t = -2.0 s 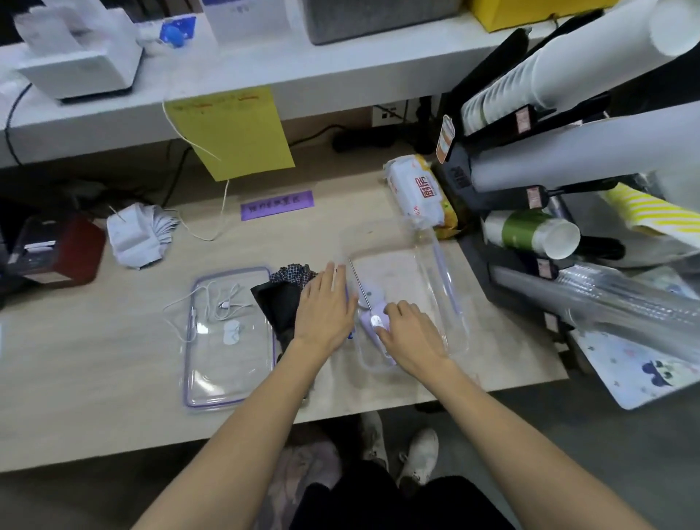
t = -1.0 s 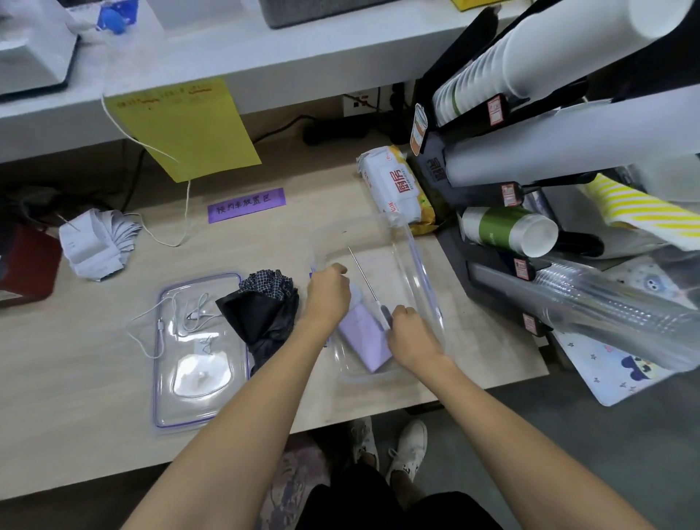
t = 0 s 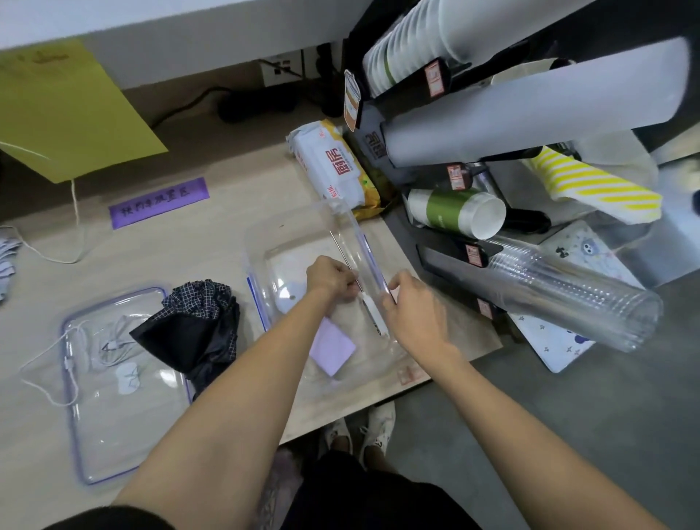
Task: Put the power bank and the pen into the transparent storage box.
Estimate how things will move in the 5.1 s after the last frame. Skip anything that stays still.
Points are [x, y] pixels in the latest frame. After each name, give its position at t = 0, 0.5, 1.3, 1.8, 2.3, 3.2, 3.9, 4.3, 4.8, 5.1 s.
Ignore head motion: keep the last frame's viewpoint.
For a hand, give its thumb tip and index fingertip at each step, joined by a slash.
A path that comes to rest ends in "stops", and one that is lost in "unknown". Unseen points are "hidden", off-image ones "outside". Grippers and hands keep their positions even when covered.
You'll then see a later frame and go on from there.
purple power bank: [329, 345] [329, 345] [329, 345] [306, 330] [338, 319] [347, 326] [358, 327] stops
round white disc: [290, 297] [290, 297] [290, 297] [290, 297] hidden hidden [318, 281] [338, 275] [345, 279] [341, 281]
left hand: [353, 276]/[353, 285] [357, 285]/[360, 289] [290, 277]/[296, 261] [265, 291]/[277, 274] [303, 306]/[302, 299] [284, 298]/[295, 284] [309, 287]/[306, 270] [333, 286]/[325, 265] [337, 289]/[334, 263] [325, 279]/[316, 254]
right hand: [386, 292]/[393, 288] [401, 281]/[395, 305] [341, 308]/[344, 297] [309, 346]/[322, 312] [336, 335]/[341, 306] [339, 319]/[351, 303] [374, 280]/[380, 253] [381, 276]/[382, 261] [380, 278]/[381, 270] [374, 273]/[380, 261]

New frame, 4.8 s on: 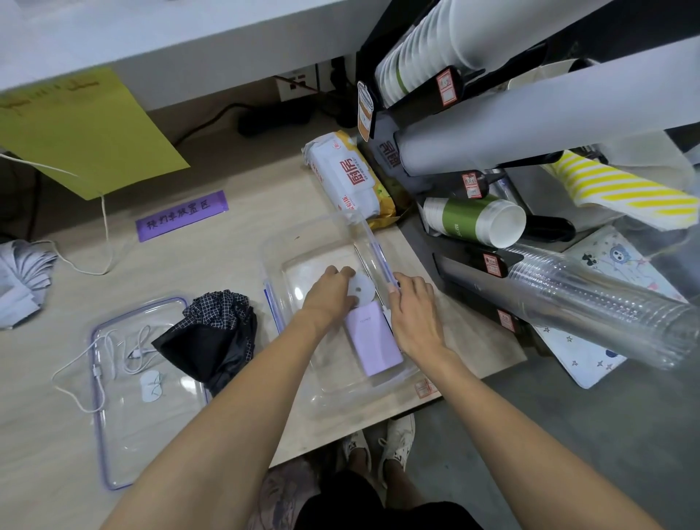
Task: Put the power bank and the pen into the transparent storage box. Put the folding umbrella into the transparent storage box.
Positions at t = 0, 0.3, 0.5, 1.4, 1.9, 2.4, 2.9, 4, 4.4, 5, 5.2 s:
black folding umbrella: [213, 344] [213, 344] [213, 344] [224, 369] [231, 368] [213, 336] [281, 279] [317, 312] [317, 318] [317, 313] [311, 315]
left hand: [352, 299]/[349, 273] [340, 289]/[331, 264] [301, 276]/[297, 260] [210, 324]/[170, 323] [223, 320]/[180, 319] [193, 282]/[163, 291] [265, 213]/[235, 220] [305, 264]/[279, 253] [304, 273]/[285, 265] [300, 269]/[281, 246] [280, 258]/[268, 249]
right hand: [395, 288]/[396, 280] [388, 283]/[395, 270] [359, 269]/[367, 256] [207, 410]/[253, 372] [213, 407]/[244, 384] [205, 383]/[223, 360] [274, 321]/[290, 305] [312, 345]/[324, 331] [314, 350]/[328, 336] [310, 328]/[326, 333] [322, 291]/[339, 283]

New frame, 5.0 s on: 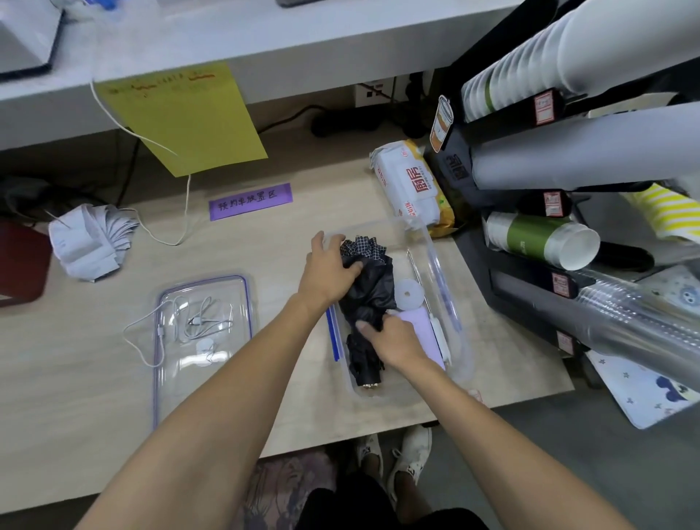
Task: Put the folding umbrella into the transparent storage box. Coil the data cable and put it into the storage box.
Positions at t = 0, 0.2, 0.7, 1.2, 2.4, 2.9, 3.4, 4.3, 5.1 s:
white data cable: [189, 323] [189, 323] [189, 323] [189, 323] [189, 323] [193, 322] [191, 315] [184, 256] [191, 141]
left hand: [358, 265]/[342, 240] [345, 251]/[333, 242] [345, 268]/[355, 261] [342, 276]/[331, 236] [153, 361]/[153, 350] [151, 356]/[152, 343] [146, 340]/[151, 328] [164, 260]/[169, 264] [148, 127]/[150, 101]
right hand: [360, 322]/[373, 330] [378, 288]/[393, 284] [367, 301]/[371, 279] [367, 316]/[377, 277] [237, 330]/[229, 309] [219, 329]/[223, 314] [194, 287]/[203, 295] [165, 231]/[161, 239] [217, 137]/[229, 173]

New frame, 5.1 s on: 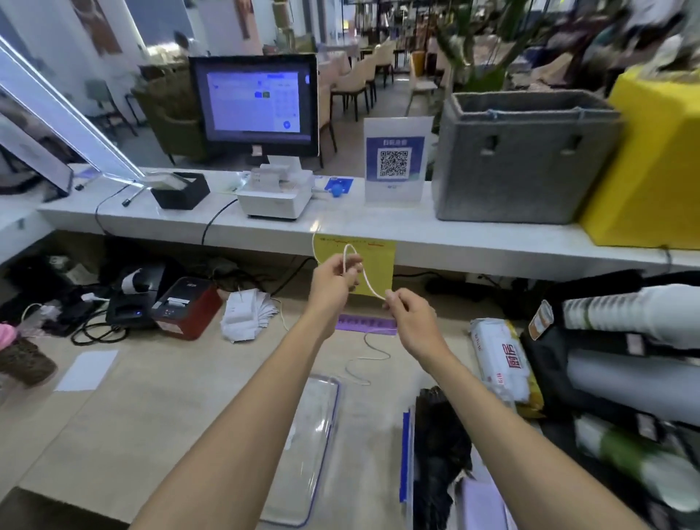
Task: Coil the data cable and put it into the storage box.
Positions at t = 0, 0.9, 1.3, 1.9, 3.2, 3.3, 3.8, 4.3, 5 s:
white data cable: [364, 284] [395, 317] [400, 327] [373, 327] [378, 324] [375, 317] [399, 326] [383, 319] [407, 326]
left hand: [352, 274]/[363, 264] [387, 296]/[404, 313] [395, 306]/[404, 324] [376, 288]/[394, 296] [381, 289]/[393, 301] [385, 296]/[387, 318] [397, 311]/[400, 334] [387, 297]/[394, 295] [404, 327]/[407, 345]
right hand: [389, 292]/[386, 313] [416, 293]/[408, 292] [402, 300]/[406, 302] [390, 342]/[392, 365] [386, 350]/[382, 362] [395, 345]/[390, 352] [410, 314]/[411, 321] [388, 345]/[383, 349] [419, 320]/[420, 318]

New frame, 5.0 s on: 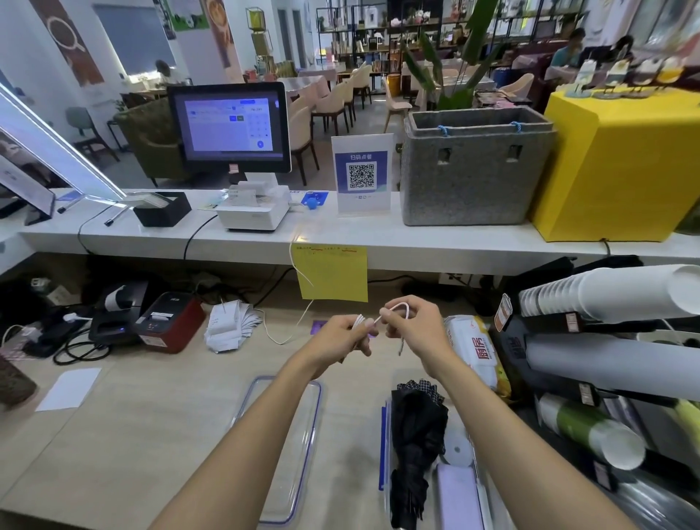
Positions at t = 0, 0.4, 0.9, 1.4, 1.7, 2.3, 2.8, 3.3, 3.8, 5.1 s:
white data cable: [374, 319] [372, 308] [370, 303] [368, 313] [362, 310] [359, 326] [350, 326] [344, 325] [344, 328] [323, 334]
left hand: [371, 319]/[375, 337] [371, 296]/[375, 308] [366, 308]/[376, 317] [368, 316]/[371, 328] [357, 301]/[361, 310] [361, 301]/[372, 315] [352, 296]/[366, 300] [350, 306]/[362, 311] [351, 300]/[364, 309] [324, 312]/[332, 325]
right hand: [383, 312]/[385, 311] [393, 299]/[390, 306] [395, 296]/[398, 274] [384, 302]/[382, 321] [381, 302]/[380, 321] [375, 312]/[375, 333] [368, 328]/[362, 338] [375, 327]/[378, 292] [370, 318]/[365, 327] [352, 313]/[342, 322]

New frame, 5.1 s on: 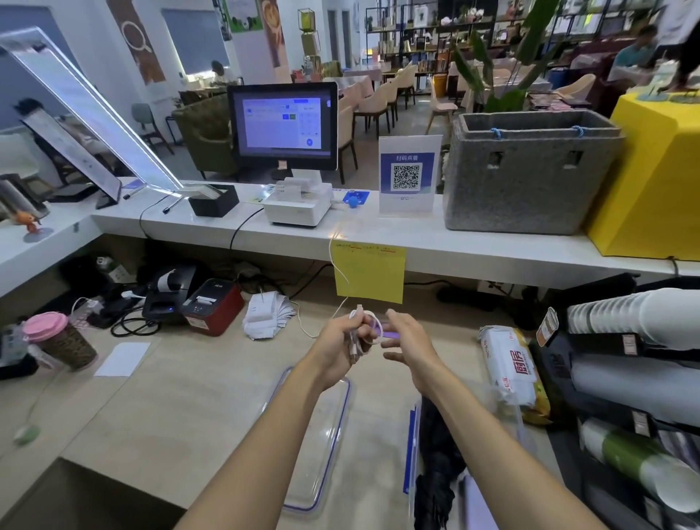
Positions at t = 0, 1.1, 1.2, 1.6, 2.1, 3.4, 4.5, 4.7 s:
white data cable: [360, 331] [341, 351] [333, 351] [276, 389] [274, 391] [250, 440] [348, 359] [362, 365]
left hand: [363, 310]/[370, 322] [337, 321]/[354, 341] [328, 325]/[347, 348] [271, 361]/[288, 380] [262, 373]/[283, 396] [249, 439]/[258, 440] [348, 357]/[345, 354] [367, 362]/[365, 361]
right hand: [390, 313]/[379, 321] [343, 334]/[346, 321] [336, 343]/[332, 325] [279, 388]/[274, 380] [270, 380]/[274, 393] [304, 431]/[304, 434] [358, 358]/[357, 362] [370, 356]/[374, 365]

